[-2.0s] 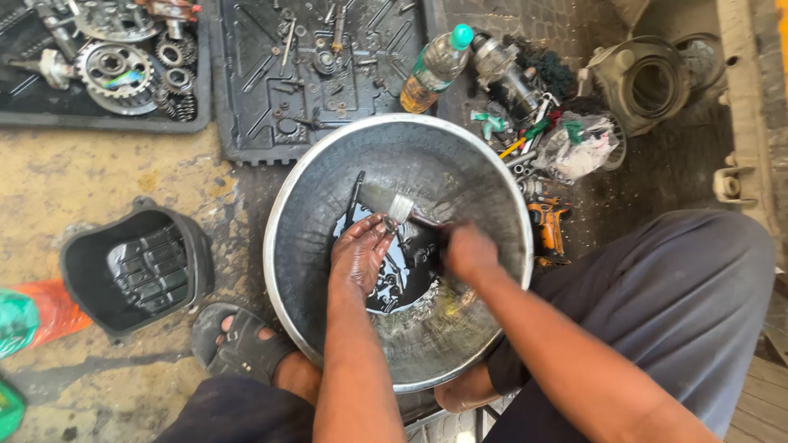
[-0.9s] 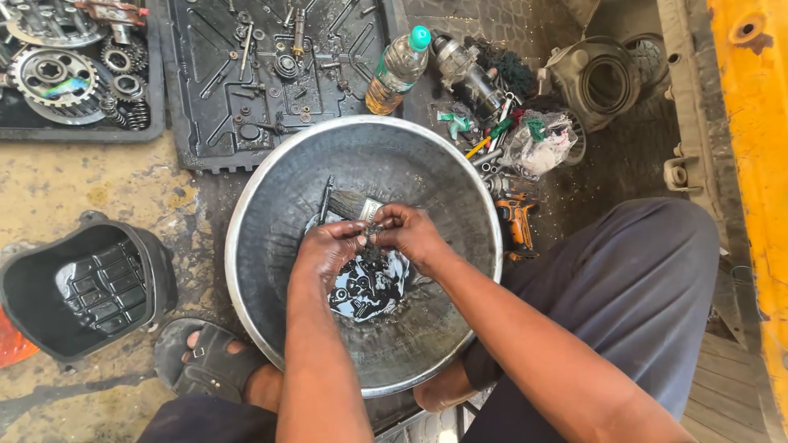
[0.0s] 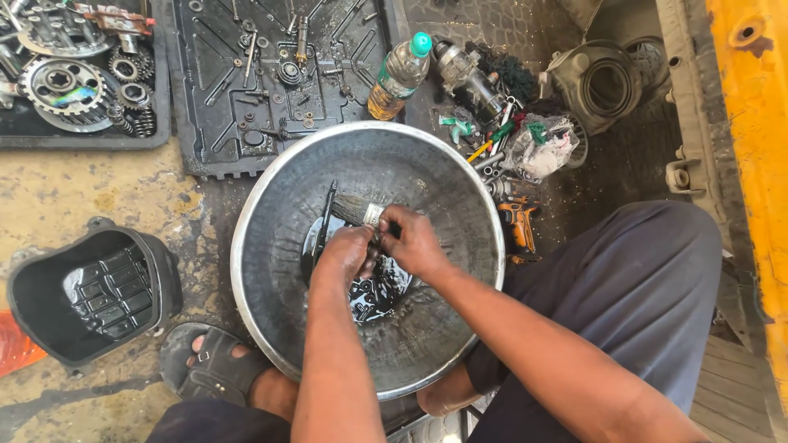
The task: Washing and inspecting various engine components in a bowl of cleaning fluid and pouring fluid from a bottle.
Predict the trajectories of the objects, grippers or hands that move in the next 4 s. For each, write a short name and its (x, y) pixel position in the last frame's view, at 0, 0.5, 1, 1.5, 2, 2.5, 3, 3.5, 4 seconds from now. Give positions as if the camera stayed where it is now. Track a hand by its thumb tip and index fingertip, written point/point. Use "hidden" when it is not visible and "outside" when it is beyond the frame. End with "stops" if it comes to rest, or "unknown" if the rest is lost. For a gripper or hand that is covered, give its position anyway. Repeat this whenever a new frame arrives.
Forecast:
paintbrush with brown handle: (372, 214) (372, 214) (372, 214) (372, 214) (386, 190) (388, 215) stops
small black rag: hidden hidden hidden (407, 292) (382, 283) stops
small round metal engine part: (376, 239) (358, 248) hidden hidden hidden hidden hidden hidden hidden
left hand: (371, 225)/(383, 237) (352, 225)/(363, 254) (341, 269)/(332, 268) (354, 267)/(343, 265) (345, 256)/(329, 238) (351, 258)/(346, 256) (348, 245)/(337, 226) (331, 232)/(342, 240) (316, 225)/(329, 235)
right hand: (387, 238)/(389, 230) (405, 249)/(406, 236) (378, 318)/(360, 278) (399, 291)/(388, 278) (414, 210)/(414, 191) (372, 252)/(349, 248) (396, 255)/(387, 243) (364, 235)/(364, 225) (381, 268)/(389, 252)

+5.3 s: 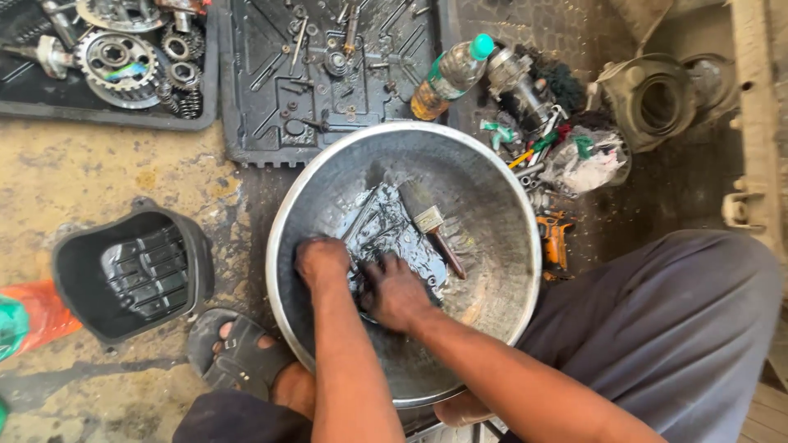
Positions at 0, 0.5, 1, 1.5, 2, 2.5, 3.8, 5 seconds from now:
bunch of metal bolts: hidden hidden (378, 251) (370, 246) (380, 248) (372, 247) (354, 252) (383, 246)
left hand: (332, 246)/(330, 256) (330, 240)/(329, 249) (355, 219)/(378, 234) (364, 231)/(360, 217) (352, 217)/(370, 223) (346, 210)/(364, 213) (346, 224)/(337, 218) (365, 216)/(383, 219)
right hand: (373, 298)/(364, 260) (381, 334)/(376, 314) (383, 275)/(382, 249) (423, 307)/(419, 281) (390, 281)/(397, 262) (396, 254)/(396, 253) (387, 345)/(377, 324) (398, 246)/(392, 250)

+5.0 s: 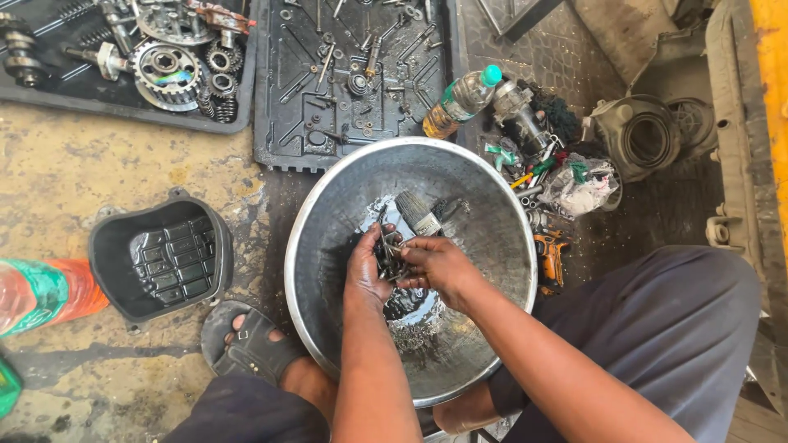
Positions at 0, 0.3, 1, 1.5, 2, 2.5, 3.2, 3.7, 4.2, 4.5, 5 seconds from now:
bunch of metal bolts: (388, 255) (387, 257) (351, 250) (345, 246) (343, 244) (351, 245) (349, 246) (380, 240) (371, 245) (360, 246) (367, 247)
left hand: (373, 226)/(390, 230) (375, 228)/(389, 230) (331, 218)/(336, 210) (320, 213)/(335, 214) (314, 211)/(334, 215) (343, 215)/(340, 212) (335, 213)/(342, 212) (360, 207)/(391, 212) (345, 213)/(362, 217) (344, 226)/(351, 212) (359, 236)/(367, 216)
right hand: (403, 253)/(397, 257) (408, 263)/(399, 256) (385, 252)/(382, 233) (378, 245)/(385, 247) (367, 248)/(366, 246) (394, 251)/(394, 245) (383, 336)/(387, 314) (387, 270)/(387, 253) (421, 281)/(420, 271) (381, 331)/(372, 318) (426, 296)/(422, 288)

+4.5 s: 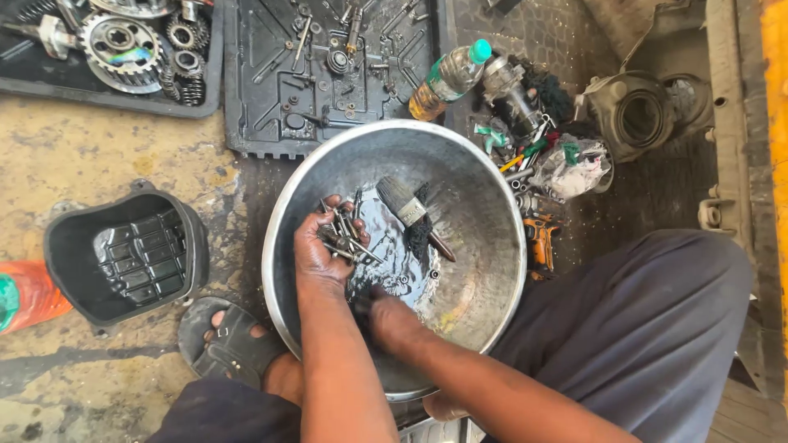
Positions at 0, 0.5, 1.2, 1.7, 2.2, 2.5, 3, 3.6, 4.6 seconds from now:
long dark metal shaft: (353, 244) (353, 244) (353, 244) (353, 244) (353, 244) (353, 244) (353, 244) (353, 211) (380, 207)
left hand: (327, 215)/(335, 200) (344, 225)/(351, 203) (339, 207)/(352, 211) (327, 209)/(336, 210) (338, 232)/(343, 204) (340, 229)/(347, 204) (327, 222)/(331, 204) (327, 224)/(332, 204) (333, 221)/(337, 203)
right hand: (370, 321)/(360, 308) (415, 284)/(411, 276) (414, 270)/(405, 251) (382, 277)/(391, 255) (381, 277)/(383, 254) (375, 241)/(387, 217) (381, 291)/(387, 265) (378, 253)/(380, 242) (363, 299)/(372, 272)

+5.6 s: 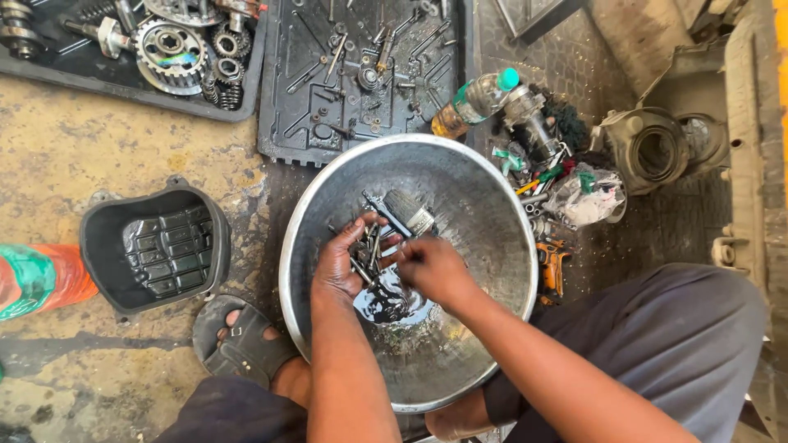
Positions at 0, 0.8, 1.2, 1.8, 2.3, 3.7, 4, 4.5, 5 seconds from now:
clear plastic bottle of amber fluid with green cap: (474, 103) (474, 103) (474, 103) (474, 103) (474, 103) (563, 214) (561, 226) (564, 208) (577, 214)
bunch of metal bolts: (367, 253) (371, 249) (375, 254) (381, 249) (386, 251) (419, 262) (417, 267) (423, 274) (426, 278)
left hand: (359, 221)/(372, 216) (358, 220)/(371, 220) (361, 217)/(377, 223) (360, 209)/(387, 221) (375, 217)/(386, 219) (406, 218)/(412, 215) (405, 224)/(412, 223) (412, 236)/(416, 235) (376, 239)/(427, 242)
right hand: (404, 270)/(395, 269) (435, 285)/(430, 284) (432, 291)/(423, 279) (454, 214)/(477, 227) (442, 229)/(426, 203) (527, 281)/(541, 213) (536, 286)/(553, 228) (533, 271)/(554, 209) (544, 282)/(564, 219)

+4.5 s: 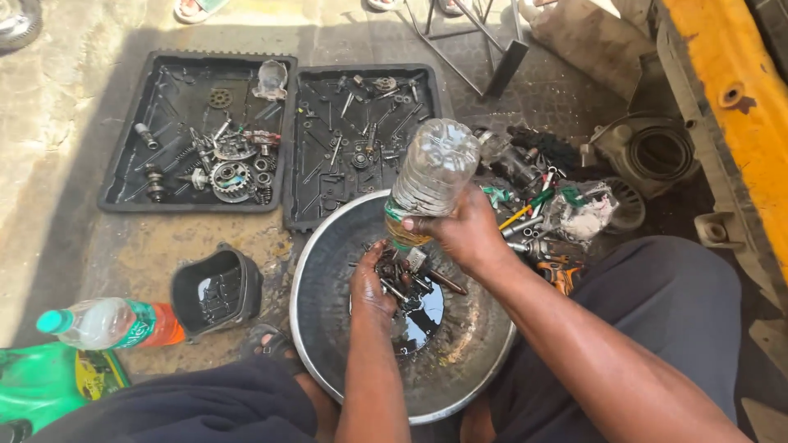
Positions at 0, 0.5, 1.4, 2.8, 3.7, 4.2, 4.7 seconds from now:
clear plastic bottle of amber fluid with green cap: (430, 182) (431, 182) (424, 179) (410, 206) (426, 198) (438, 182) (431, 180)
bunch of metal bolts: (395, 273) (388, 271) (395, 271) (370, 268) (355, 263) (367, 261) (372, 265)
left hand: (377, 243)/(384, 243) (337, 244)/(383, 244) (335, 243)/(394, 242) (349, 246)/(356, 248) (333, 248)/(345, 248) (348, 240)/(350, 235) (355, 245)/(359, 235)
right hand: (404, 228)/(415, 184) (401, 229)/(410, 186) (397, 226)/(405, 184) (393, 254)/(394, 216) (400, 242)/(405, 201) (400, 227)/(412, 181) (407, 225)/(416, 181)

